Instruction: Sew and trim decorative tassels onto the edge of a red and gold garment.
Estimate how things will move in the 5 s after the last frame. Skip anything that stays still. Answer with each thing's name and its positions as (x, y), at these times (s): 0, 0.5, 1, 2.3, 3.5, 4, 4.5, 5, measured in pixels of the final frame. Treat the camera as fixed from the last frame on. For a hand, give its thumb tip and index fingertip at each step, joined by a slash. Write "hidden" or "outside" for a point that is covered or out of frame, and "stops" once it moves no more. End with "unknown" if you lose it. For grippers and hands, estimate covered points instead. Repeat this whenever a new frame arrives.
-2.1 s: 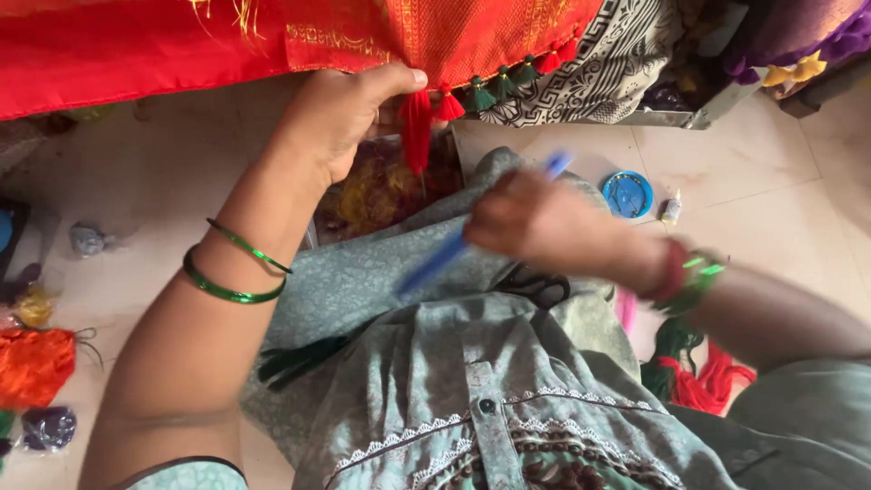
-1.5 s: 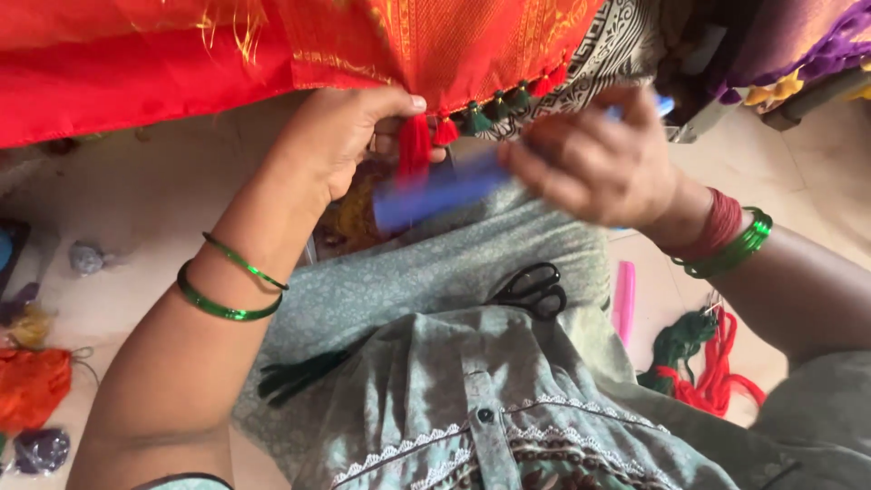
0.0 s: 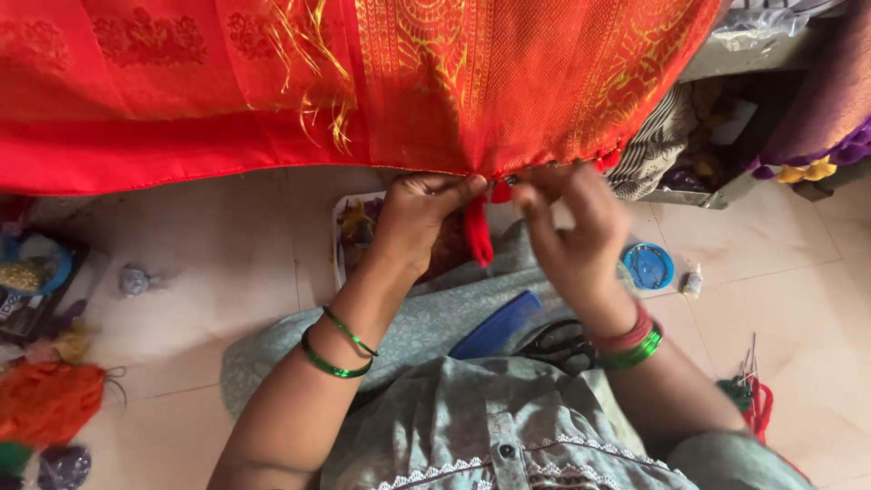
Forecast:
red and gold garment: (388, 82) (393, 85) (399, 96) (398, 101) (397, 109) (385, 99) (378, 104) (393, 97)
red thread bundle with needle: (478, 231) (474, 204) (457, 239) (462, 198) hidden (445, 218) (429, 202) (437, 231)
gold thread strand: hidden hidden (435, 165) (485, 230) (480, 217) hidden hidden hidden
left hand: (480, 183)/(486, 182) (480, 174)/(478, 194) (461, 173)/(468, 183) (450, 166)/(455, 172) (463, 192)/(460, 203) (460, 192)/(463, 197) (452, 178)/(449, 169) (455, 187)/(457, 183)
right hand: (520, 182)/(530, 181) outside (488, 239)/(480, 234) (546, 262)/(540, 246) (525, 211)/(511, 217) (451, 180)/(434, 164) (444, 145)/(437, 131) (512, 202)/(497, 196)

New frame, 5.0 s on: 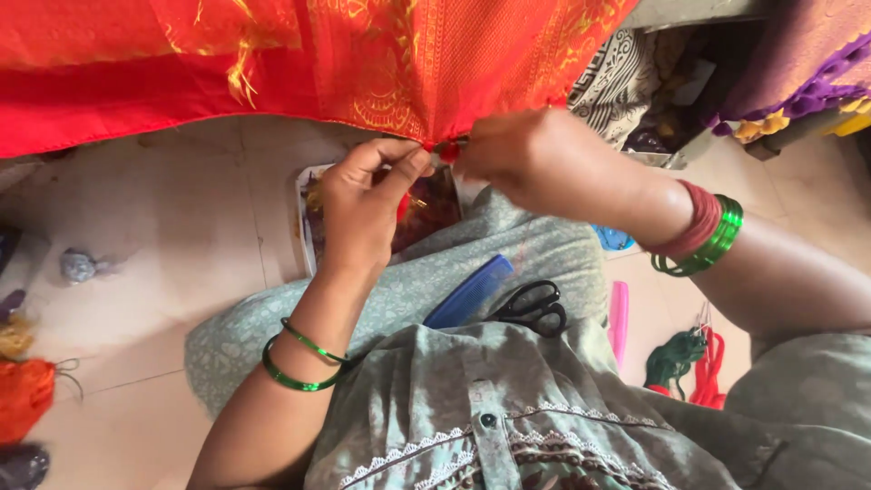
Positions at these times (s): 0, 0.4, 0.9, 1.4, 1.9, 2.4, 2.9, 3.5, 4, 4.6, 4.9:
red and gold garment: (347, 57) (350, 51) (345, 58) (346, 45) (346, 57) (339, 53) (336, 58) (331, 101) (341, 119) (325, 98) (337, 82)
red thread bundle with needle: (403, 204) (408, 197) (413, 188) (422, 173) (433, 153) (435, 166) (437, 178) (441, 197) stops
gold thread strand: hidden hidden hidden hidden (433, 148) (411, 137) (436, 161) (429, 163) (423, 164) (426, 172) (439, 156)
left hand: (420, 157)/(422, 152) (420, 153)/(418, 148) (413, 158)/(413, 150) (409, 142)/(409, 143) (430, 157)/(413, 155) (405, 147)/(396, 144) (432, 172)/(425, 165) (409, 161)/(401, 160) (419, 166)/(415, 171) (449, 196)/(438, 186) (429, 170)/(419, 165)
right hand: (480, 170)/(464, 163) (413, 131)/(398, 124) (482, 176)/(460, 169) (401, 117)/(401, 116) (442, 134)/(440, 137) (433, 139)/(441, 142) (451, 167)/(456, 157) (439, 175)/(418, 152) (442, 166)/(442, 160) (445, 168)/(447, 165) (454, 173)/(455, 160)

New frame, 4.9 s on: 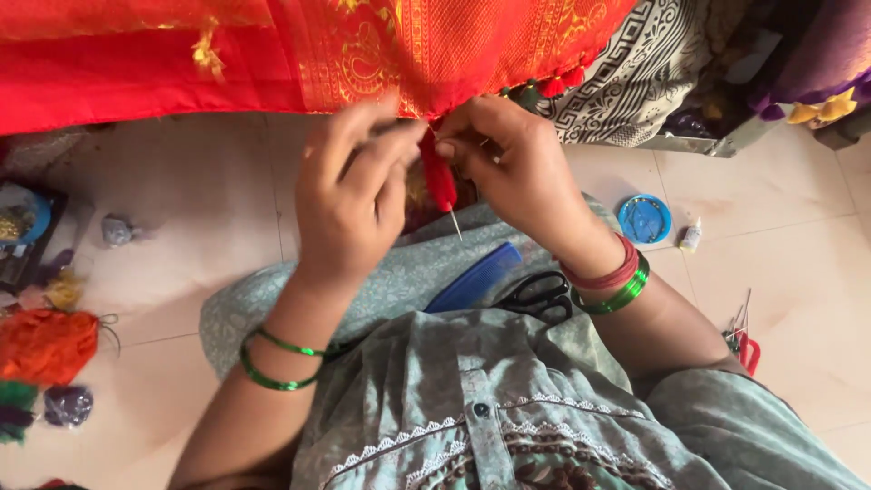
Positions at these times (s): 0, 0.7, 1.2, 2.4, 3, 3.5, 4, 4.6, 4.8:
black-handled scissors: (532, 298) (532, 298) (532, 298) (532, 298) (517, 313) (509, 321) (551, 266) (524, 212) (541, 195)
red and gold garment: (333, 54) (326, 45) (322, 42) (323, 26) (306, 16) (306, 16) (306, 16) (306, 16) (296, 16)
red thread bundle with needle: (438, 174) (438, 174) (438, 174) (438, 174) (438, 174) (438, 174) (438, 174) (438, 174) (363, 120)
gold thread strand: (433, 129) (410, 114) (438, 127) (432, 125) (408, 126) (396, 112) (379, 94) (362, 113) hidden
left hand: (416, 143)/(404, 138) (387, 103)/(370, 112) (420, 131)/(422, 121) (409, 130)/(395, 133) (410, 155)/(407, 152) (382, 104)/(377, 94) (369, 111)/(359, 119) (357, 98)/(352, 102) (376, 63)/(374, 51)
right hand: (449, 148)/(449, 134) (468, 138)/(434, 128) (451, 133)/(444, 122) (467, 123)/(465, 119) (447, 195)/(431, 181) (538, 339)/(521, 322) (576, 319)/(582, 305) (543, 253)/(557, 245) (565, 253)/(584, 231)

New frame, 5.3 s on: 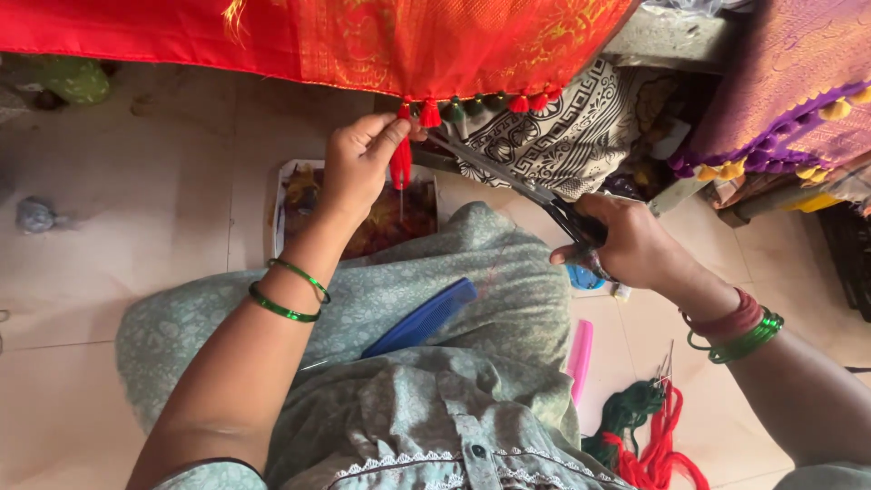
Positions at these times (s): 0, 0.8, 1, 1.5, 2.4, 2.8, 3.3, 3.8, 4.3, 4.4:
black-handled scissors: (533, 192) (516, 158) (520, 194) (513, 347) (491, 339) stops
red and gold garment: (333, 41) (333, 41) (333, 41) (333, 41) (322, 39) (342, 49) (350, 47) (336, 43) (326, 16) (316, 11)
red thread bundle with needle: (401, 158) (401, 160) (403, 193) (361, 309) (380, 287) stops
left hand: (404, 124)/(415, 124) (405, 129)/(417, 133) (403, 169)/(411, 170) (370, 283)/(379, 286) (427, 133)/(431, 129) (430, 158)/(422, 145) (431, 139)/(425, 133) (436, 151)/(442, 160) (434, 144)/(442, 147) (433, 146)/(441, 144)
right hand: (553, 259)/(580, 225) (538, 225)/(572, 184) (541, 247)/(565, 215) (563, 376)/(540, 353) (488, 181)/(472, 160) (439, 122)/(424, 123) (446, 147)/(425, 157) (447, 162)/(434, 170) (394, 44)/(401, 36) outside

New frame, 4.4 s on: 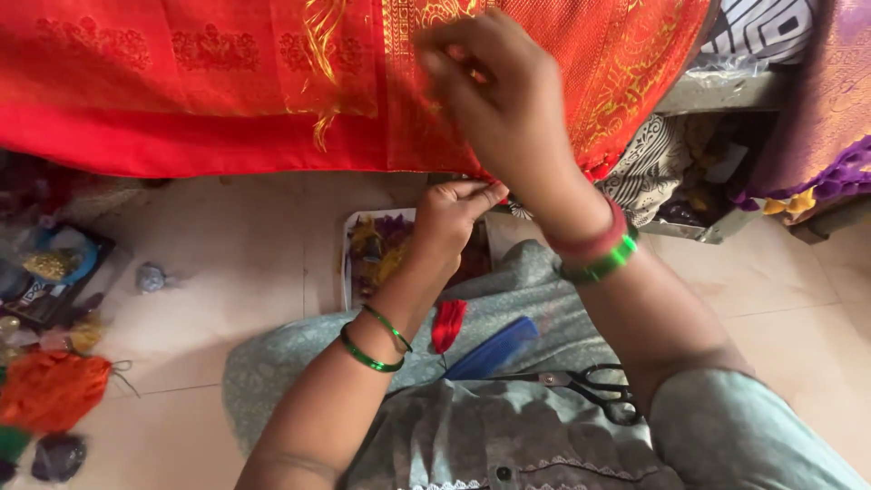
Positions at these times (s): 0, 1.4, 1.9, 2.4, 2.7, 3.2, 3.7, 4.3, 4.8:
red and gold garment: (401, 84) (411, 39) (413, 78) (406, 91) (411, 85) (421, 99) (420, 114) (423, 122) (412, 97)
gold thread strand: hidden hidden hidden hidden (470, 143) (489, 179) (508, 215) (497, 238) (481, 167)
left hand: (501, 187)/(507, 184) (485, 183)/(490, 180) (509, 183)/(512, 184) (501, 183)/(506, 184) (500, 184)/(504, 192) (478, 175)/(485, 172) (493, 184)/(505, 187) stops

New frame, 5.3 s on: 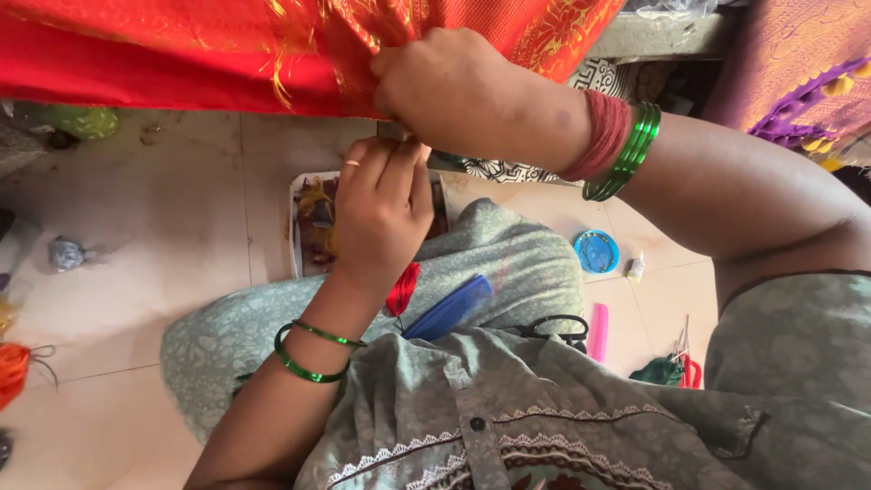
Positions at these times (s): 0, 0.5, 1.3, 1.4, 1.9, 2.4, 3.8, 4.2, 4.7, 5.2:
red and gold garment: (333, 54) (348, 68) (342, 56) (335, 58) (334, 43) (360, 41) (344, 62) (341, 62) (342, 60) (336, 66)
left hand: (420, 147)/(416, 135) (422, 163)/(425, 160) (424, 158)/(426, 159) (419, 152)/(419, 149) (422, 158)/(428, 156) (435, 155)/(434, 150) (416, 154)/(408, 154) (434, 166)/(428, 165) (428, 158)/(424, 156) (419, 154)/(413, 157)
right hand: (413, 123)/(405, 113) (463, 159)/(461, 142) (420, 144)/(415, 129) (406, 127)/(404, 115) (446, 162)/(448, 141) (419, 133)/(416, 118) (442, 150)/(449, 153) (441, 150)/(453, 148) (456, 149)/(441, 111) (446, 152)/(434, 131)

